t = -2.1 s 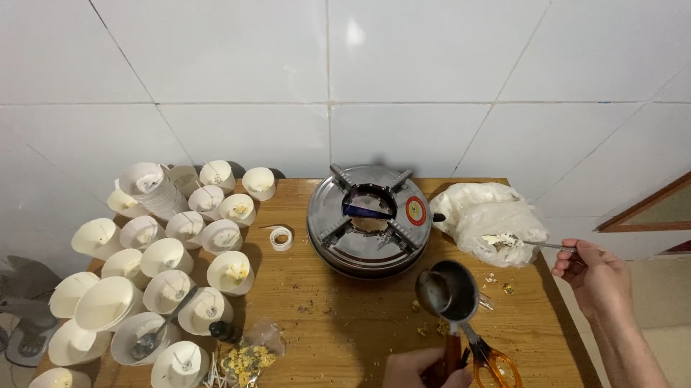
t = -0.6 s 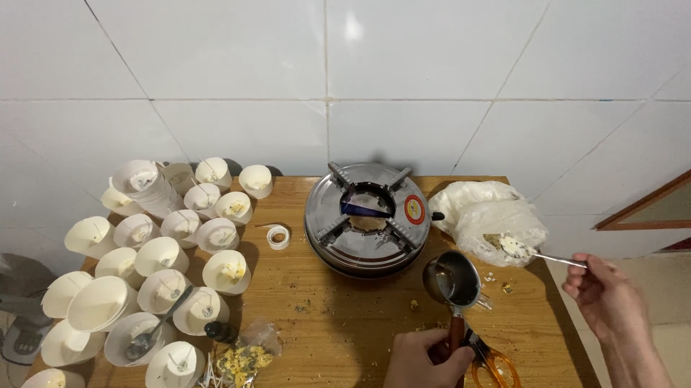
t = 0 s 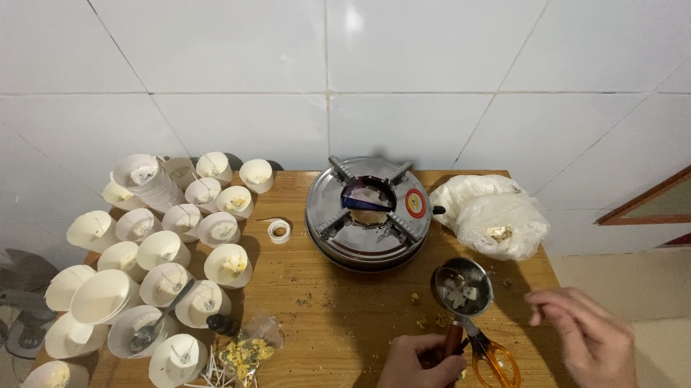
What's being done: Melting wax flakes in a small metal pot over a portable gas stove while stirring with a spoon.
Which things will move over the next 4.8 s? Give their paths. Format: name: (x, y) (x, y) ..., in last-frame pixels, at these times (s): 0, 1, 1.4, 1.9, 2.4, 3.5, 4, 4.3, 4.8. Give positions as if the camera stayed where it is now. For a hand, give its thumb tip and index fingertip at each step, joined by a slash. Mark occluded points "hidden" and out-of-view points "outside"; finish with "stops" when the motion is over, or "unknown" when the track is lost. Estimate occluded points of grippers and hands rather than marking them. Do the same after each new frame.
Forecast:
small metal pot with wooden handle: (462, 291) (447, 295) (446, 296) (422, 291) (346, 327) (308, 311) stops
long metal spoon: (505, 299) (493, 305) (493, 304) (478, 293) hidden (335, 320) (339, 318) stops
black-capped glass dropper: (216, 322) (216, 322) (216, 322) (216, 322) (216, 322) (220, 282) (292, 264) stops
left hand: (465, 358)/(466, 359) (452, 366)/(450, 364) (451, 371)/(436, 379) (435, 368)/(429, 371) (367, 374)/outside (325, 378)/(328, 386) (326, 379)/(334, 370) (326, 378)/(327, 386) (327, 381)/(332, 376)
right hand: (549, 305)/(528, 301) (528, 317)/(507, 324) (519, 318)/(498, 324) (503, 291)/(483, 291) (263, 341)/(244, 325) (219, 285)/(215, 277) (296, 264)/(295, 253) (302, 263)/(299, 253) (296, 265)/(296, 251)

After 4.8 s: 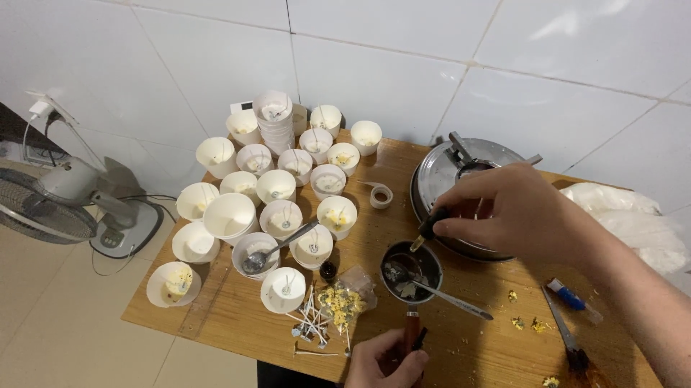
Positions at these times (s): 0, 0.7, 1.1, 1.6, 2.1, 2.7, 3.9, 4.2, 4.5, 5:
small metal pot with wooden handle: (411, 277) (414, 278) (414, 277) (426, 285) (435, 301) (476, 230) (493, 170) stops
long metal spoon: (445, 295) (447, 297) (447, 296) (457, 304) (471, 317) (511, 261) (524, 168) (532, 156) (527, 167) (527, 162)
black-capped glass dropper: (428, 228) (428, 230) (430, 232) (375, 236) (330, 262) (327, 268) stops
left hand: (426, 349)/(427, 346) (427, 350)/(429, 343) (428, 349)/(428, 348) (436, 354)/(439, 356) (446, 368)/(443, 371) (477, 304)/(484, 302) (467, 217)/(464, 238) (468, 218)/(470, 235) stops
right hand: (439, 230)/(436, 217) (440, 230)/(436, 219) (440, 231)/(436, 222) (381, 236)/(377, 230) (332, 261)/(341, 262) (525, 288)/(523, 255) (549, 160)/(530, 170) (557, 156)/(541, 152) (549, 160)/(531, 172) (562, 168)/(529, 160)

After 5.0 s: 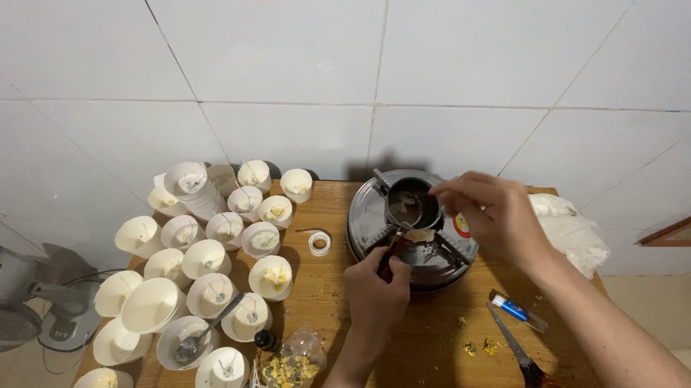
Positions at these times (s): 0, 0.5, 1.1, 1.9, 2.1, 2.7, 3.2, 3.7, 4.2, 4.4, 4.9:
small metal pot with wooden handle: (411, 207) (408, 206) (413, 208) (415, 209) (413, 208) (417, 208) (421, 189) (429, 151) (430, 152) (423, 157) (426, 144)
long metal spoon: (431, 196) (432, 195) (440, 206) (441, 208) (446, 207) (444, 193) (452, 170) (458, 124) (450, 121) (464, 130) (468, 108)
left hand: (397, 259)/(404, 274) (395, 259)/(400, 272) (399, 260)/(400, 276) (400, 260)/(400, 278) (398, 259)/(402, 269) (400, 260)/(402, 273) (396, 244)/(398, 262) (400, 185)/(395, 207) (394, 178)/(376, 212) (385, 175)/(357, 209) (378, 173)/(373, 202)
right hand: (463, 196)/(431, 194) (446, 193)/(437, 190) (453, 197)/(443, 200) (460, 200)/(447, 208) (472, 193)/(455, 202) (484, 189)/(452, 187) (499, 169)/(466, 167) (484, 108)/(469, 109) (471, 98)/(454, 107) (489, 94)/(475, 118) (497, 75)/(481, 87)

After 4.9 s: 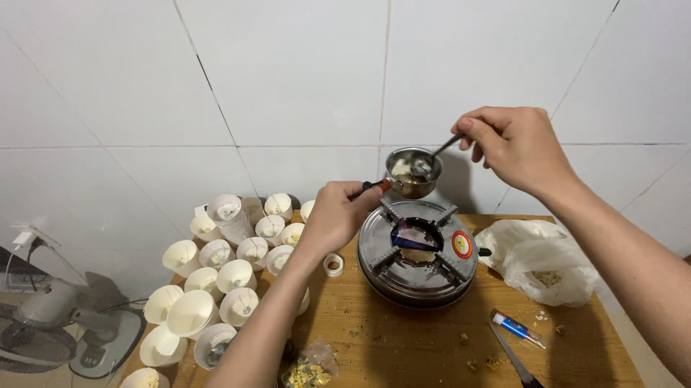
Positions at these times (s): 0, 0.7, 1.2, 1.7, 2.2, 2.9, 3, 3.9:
small metal pot with wooden handle: (412, 174) (411, 158) (414, 159) (416, 156) (417, 157) (421, 156) stops
long metal spoon: (445, 145) (446, 123) (461, 145) (465, 111) (457, 146) (469, 110) (461, 119) (468, 119)
left hand: (376, 197)/(373, 220) (376, 168)/(350, 192) (381, 173)/(368, 202) (383, 168)/(370, 200) (385, 169)/(366, 197) (383, 176)/(378, 202) (383, 176)/(378, 202) (384, 180)/(380, 207)
right hand: (464, 121)/(454, 130) (482, 90)/(464, 109) (494, 117)/(475, 136) (517, 78)/(496, 94) (487, 122)/(474, 133) (516, 82)/(496, 94) (497, 101)/(480, 112) (516, 90)/(495, 101)

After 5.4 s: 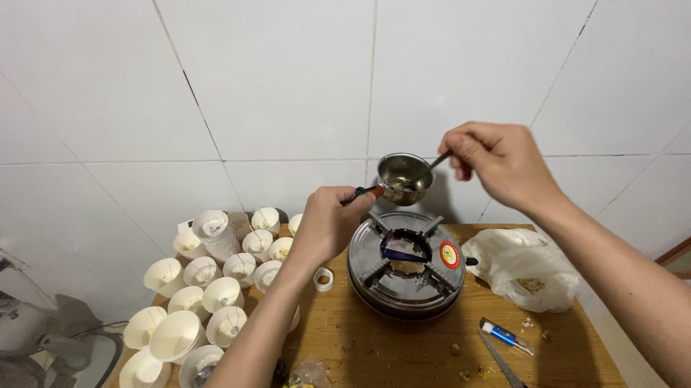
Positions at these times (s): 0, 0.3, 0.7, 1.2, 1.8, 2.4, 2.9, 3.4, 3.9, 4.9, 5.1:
left hand: (370, 200)/(363, 226) (369, 202)/(363, 227) (368, 204)/(362, 230) (369, 203)/(361, 228) (373, 201)/(341, 222) (378, 209)/(366, 240) (372, 209)/(366, 240) (375, 209)/(367, 241) (371, 208)/(364, 239) stops
right hand: (451, 138)/(437, 150) (447, 141)/(430, 154) (452, 136)/(439, 155) (452, 137)/(434, 143) (459, 140)/(447, 156) (469, 146)/(458, 163) (480, 134)/(468, 142) (459, 149)/(446, 158) (467, 143)/(453, 158) (460, 140)/(450, 150) (463, 151)/(451, 166)

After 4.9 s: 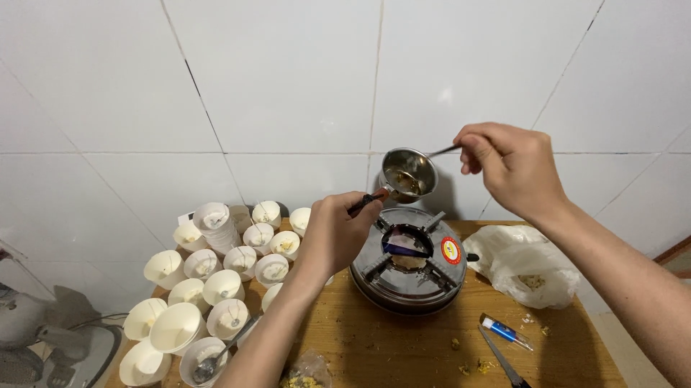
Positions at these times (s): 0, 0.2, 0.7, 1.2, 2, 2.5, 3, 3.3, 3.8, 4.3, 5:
long metal spoon: (441, 152) (447, 168) (441, 158) (439, 172) (433, 167) (439, 154) (441, 161) (448, 164) (449, 167) (451, 175) (455, 156)
left hand: (373, 202)/(363, 234) (374, 202)/(363, 235) (367, 204)/(360, 235) (366, 208)/(358, 237) (377, 219)/(368, 248) (377, 201)/(359, 231) (388, 209)/(377, 239) (385, 216)/(384, 239) (385, 213)/(383, 239) (387, 216)/(387, 238) (389, 217)/(390, 238)
right hand: (466, 134)/(455, 144) (468, 145)/(455, 160) (482, 139)/(466, 148) (462, 147)/(448, 162) (453, 148)/(440, 156) (463, 133)/(452, 147) (457, 147)/(443, 160) (468, 144)/(459, 157) (486, 151)/(477, 159) (477, 147)/(465, 169) (494, 133)/(477, 146)

